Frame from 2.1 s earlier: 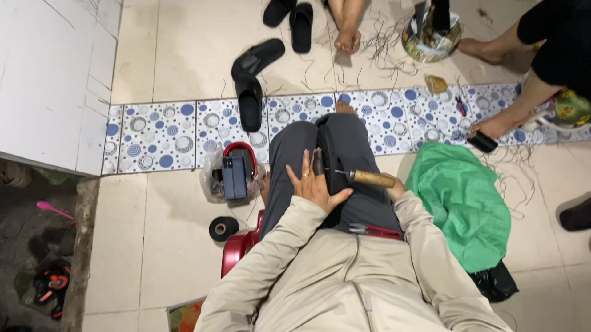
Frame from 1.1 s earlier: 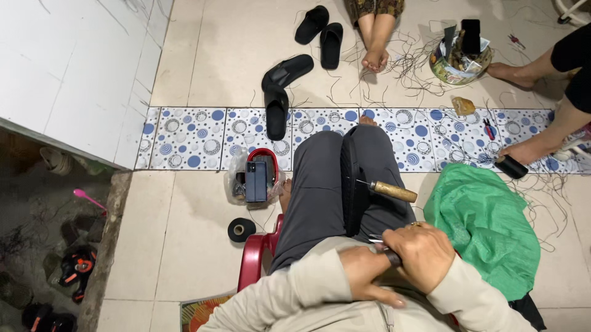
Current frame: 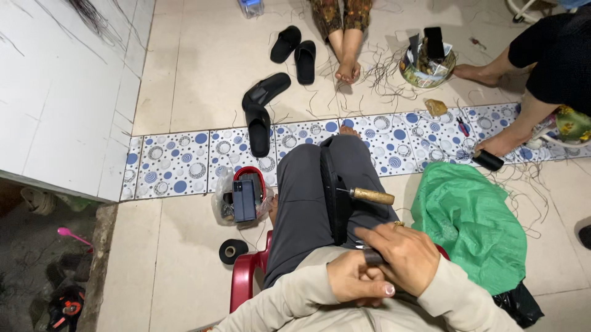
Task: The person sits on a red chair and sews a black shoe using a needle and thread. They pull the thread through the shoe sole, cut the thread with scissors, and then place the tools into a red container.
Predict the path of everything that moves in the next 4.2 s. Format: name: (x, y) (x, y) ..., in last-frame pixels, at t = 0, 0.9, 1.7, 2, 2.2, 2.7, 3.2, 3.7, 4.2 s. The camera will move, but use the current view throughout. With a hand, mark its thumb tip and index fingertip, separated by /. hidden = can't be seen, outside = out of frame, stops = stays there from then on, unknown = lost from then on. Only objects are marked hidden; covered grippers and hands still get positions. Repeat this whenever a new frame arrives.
black slide sandal: (334, 194) (334, 194) (334, 194) (334, 194) (341, 180) (335, 181) (344, 178) (331, 188) (324, 187)
wooden-handled sewing awl: (367, 195) (367, 195) (360, 192) (361, 195) (371, 196) (398, 187) (370, 173) (352, 193) (334, 204)
left hand: (392, 291)/(395, 282) (368, 238)/(367, 226) (330, 184)/(326, 187) (330, 190)/(326, 192) (347, 201)/(327, 169) (340, 214)/(326, 191) (346, 211)/(331, 206) (338, 210)/(323, 181) (334, 213)/(318, 183)
right hand: (377, 262)/(356, 232) (392, 230)/(350, 207) (350, 192)/(338, 170) (351, 201)/(340, 172) (370, 197)/(349, 172) (372, 180)/(387, 195) (350, 176)/(353, 168) (348, 192)/(341, 186) (345, 204)/(340, 198)

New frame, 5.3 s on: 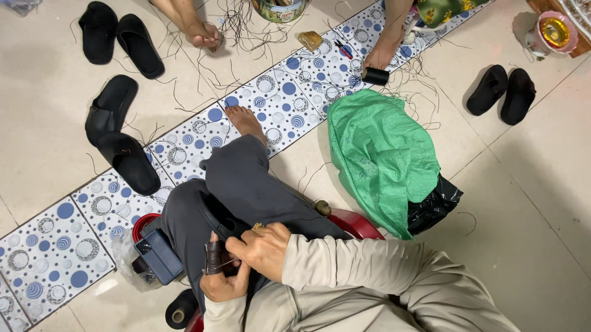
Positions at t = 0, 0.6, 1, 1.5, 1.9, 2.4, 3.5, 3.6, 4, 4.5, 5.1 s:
wooden-handled sewing awl: (238, 259) (237, 260) (240, 261) (282, 249) (284, 239) (282, 241) (299, 228) (301, 232) (310, 230) (285, 210) (252, 223)
left hand: (249, 257)/(211, 237) (248, 257)/(212, 236) (244, 258)/(211, 239) (248, 255)/(250, 243) (243, 252)/(249, 238) (244, 254)/(243, 231) (182, 257)/(192, 247) (136, 215)/(157, 212) (140, 192)/(144, 197) (174, 256)/(154, 248) (255, 247)/(227, 239)
right hand: (248, 248)/(244, 250) (249, 249)/(241, 249) (231, 261)/(239, 249) (268, 253)/(272, 251) (271, 245)/(275, 244) (264, 251)/(272, 252) (289, 226)/(296, 240) (290, 229)/(297, 239) (295, 232)/(301, 244) (278, 218)/(262, 200) (261, 228)/(236, 217)

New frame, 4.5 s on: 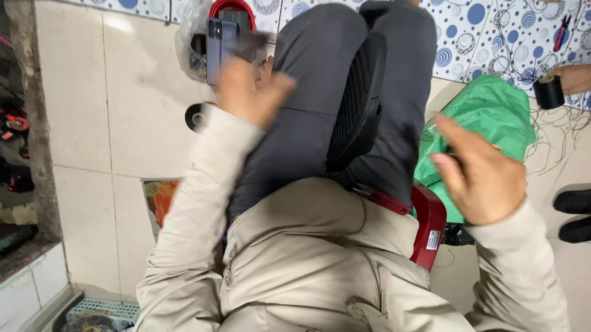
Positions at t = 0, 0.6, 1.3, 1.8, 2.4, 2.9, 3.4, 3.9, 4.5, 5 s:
black slide sandal: (358, 103) (368, 95) (374, 96) (363, 96) (374, 92) (366, 95) (361, 97) (361, 97) (362, 99) (371, 95)
wooden-handled sewing awl: (452, 152) (398, 128) (387, 119) (379, 122) (486, 178) (414, 131) (512, 201) (456, 183) (405, 137) (406, 132)
black sewing thread: hidden hidden hidden (352, 107) (404, 136) (380, 134) (428, 172) hidden hidden hidden
left hand: (288, 78)/(277, 51) (361, 146)/(340, 113) (365, 147)/(357, 94) (340, 121)/(350, 97) (368, 142)/(362, 98) (351, 154)/(344, 116) (337, 173)/(350, 159) unknown
right hand: (434, 152)/(437, 119) (398, 141)/(391, 107) (391, 126)/(379, 91) (383, 133)/(379, 94) (492, 182)/(457, 131) (389, 131)/(395, 126) (535, 199)/(530, 191) (436, 176)/(444, 179) (406, 149)/(397, 116) (412, 141)/(395, 110)

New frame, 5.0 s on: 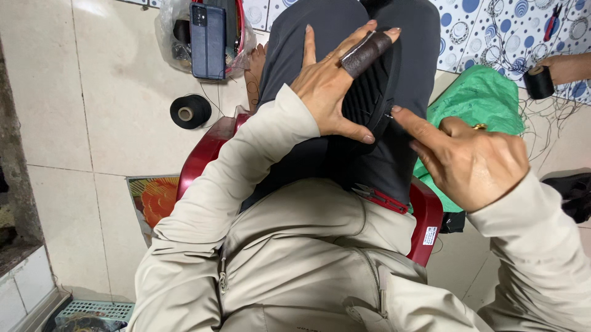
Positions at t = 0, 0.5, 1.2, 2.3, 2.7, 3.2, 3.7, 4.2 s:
wooden-handled sewing awl: (411, 132) (392, 117) (394, 125) (414, 132) (415, 135) (531, 184) (524, 152) (419, 131)
black sewing thread: hidden hidden hidden (382, 133) (384, 131) (444, 168) (449, 170) hidden
left hand: (371, 148)/(388, 33) (377, 146)/(389, 35) (350, 117)/(336, 116) (359, 140)/(353, 104) (362, 142)/(353, 105) (383, 78)/(371, 81) unknown
right hand: (417, 141)/(400, 108) (391, 127)/(405, 115) (392, 126)/(390, 88) (396, 125)/(392, 121) (398, 128)/(392, 123) (500, 187)/(505, 182) (491, 140)/(505, 141) (414, 137)/(402, 105)

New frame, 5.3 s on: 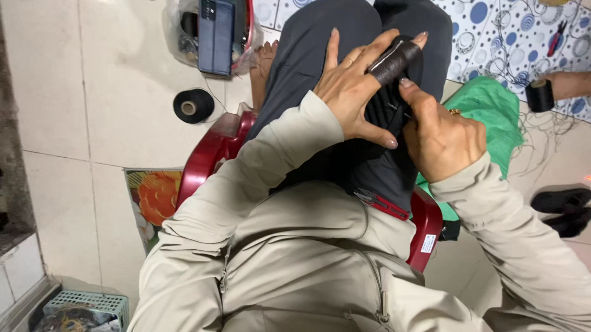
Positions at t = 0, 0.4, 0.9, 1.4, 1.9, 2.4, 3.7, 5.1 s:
black slide sandal: (392, 100) (384, 93) (384, 93) (382, 93) (381, 101) (386, 96) (381, 91) (382, 96)
wooden-handled sewing awl: (410, 118) (406, 124) (416, 123) (414, 129) (403, 122) (413, 130) (436, 132) (518, 171)
left hand: (396, 149)/(410, 42) (368, 157)/(368, 141) (364, 125)/(374, 72) (380, 133)/(372, 63) (384, 124)/(359, 115) (370, 160)/(363, 140) (371, 144)/(369, 90) outside
right hand: (420, 120)/(407, 85) (405, 128)/(407, 90) (415, 128)/(406, 87) (422, 132)/(402, 92) (419, 120)/(391, 80) (407, 136)/(410, 97) (414, 125)/(412, 120) (534, 140)/(538, 143)

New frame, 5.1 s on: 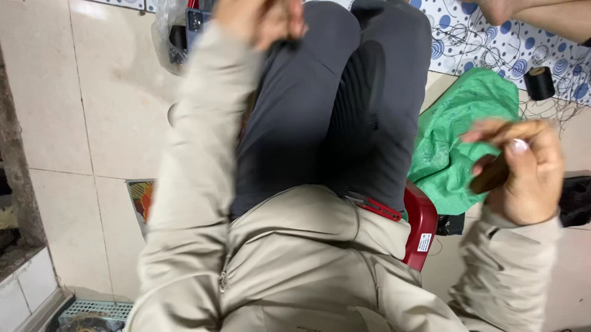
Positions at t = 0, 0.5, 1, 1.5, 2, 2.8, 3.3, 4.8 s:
black slide sandal: (358, 103) (359, 99) (367, 102) (370, 98) (357, 104) (358, 104) (354, 108) (354, 107)
wooden-handled sewing awl: (494, 172) (401, 137) (408, 135) (388, 117) (392, 130) (479, 179) (409, 123) (402, 148)
black sewing thread: hidden (380, 143) (393, 144) (359, 111) (351, 111) (401, 134) (374, 134) hidden
left hand: (228, 7)/(217, 6) (354, 146)/(345, 96) (366, 147)/(357, 66) (368, 144)/(356, 101) (340, 127)/(351, 110) (342, 150)/(338, 138) (356, 156)/(339, 104) (340, 135)/(341, 47)
right hand: (507, 142)/(512, 144) (400, 138)/(385, 111) (414, 133)/(391, 111) (385, 127)/(398, 118) (380, 132)/(383, 96) (457, 166)/(454, 182) (384, 138)/(384, 129) (402, 155)/(392, 122)

